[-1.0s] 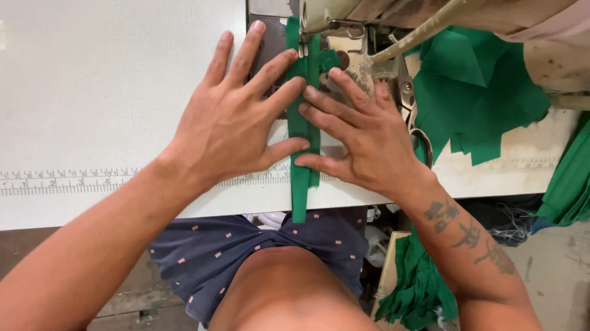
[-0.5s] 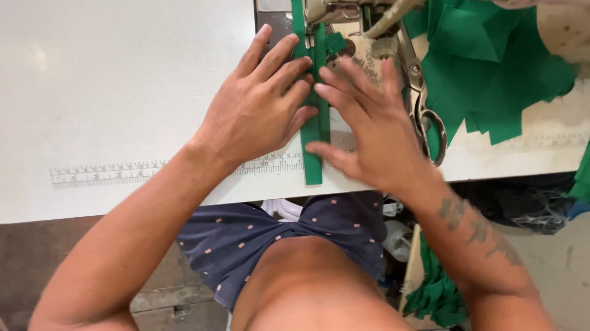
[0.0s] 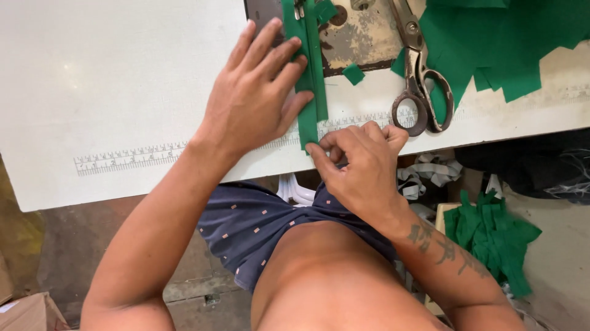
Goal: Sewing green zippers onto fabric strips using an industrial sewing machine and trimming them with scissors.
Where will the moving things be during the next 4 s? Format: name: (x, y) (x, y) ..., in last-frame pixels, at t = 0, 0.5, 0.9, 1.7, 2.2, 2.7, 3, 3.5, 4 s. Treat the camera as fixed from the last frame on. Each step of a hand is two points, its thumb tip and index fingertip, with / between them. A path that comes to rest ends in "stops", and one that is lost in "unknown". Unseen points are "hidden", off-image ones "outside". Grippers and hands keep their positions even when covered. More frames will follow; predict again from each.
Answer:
green fabric strip with zipper: (307, 64) (307, 68) (306, 68) (307, 66) (302, 65) (299, 46) (294, 26) stops
left hand: (313, 93)/(302, 62) (312, 117)/(301, 85) (307, 116)/(304, 87) (317, 120)/(304, 91) (312, 127)/(301, 83) (312, 110)/(292, 77) (307, 86)/(287, 53) (315, 114)/(299, 68) outside
right hand: (309, 144)/(325, 157) (318, 148)/(327, 167) (313, 148)/(331, 168) (309, 143)/(327, 147) (308, 120)/(307, 87) (307, 107)/(303, 76) (308, 84)/(297, 52) (312, 109)/(302, 88) (303, 122)/(304, 90)

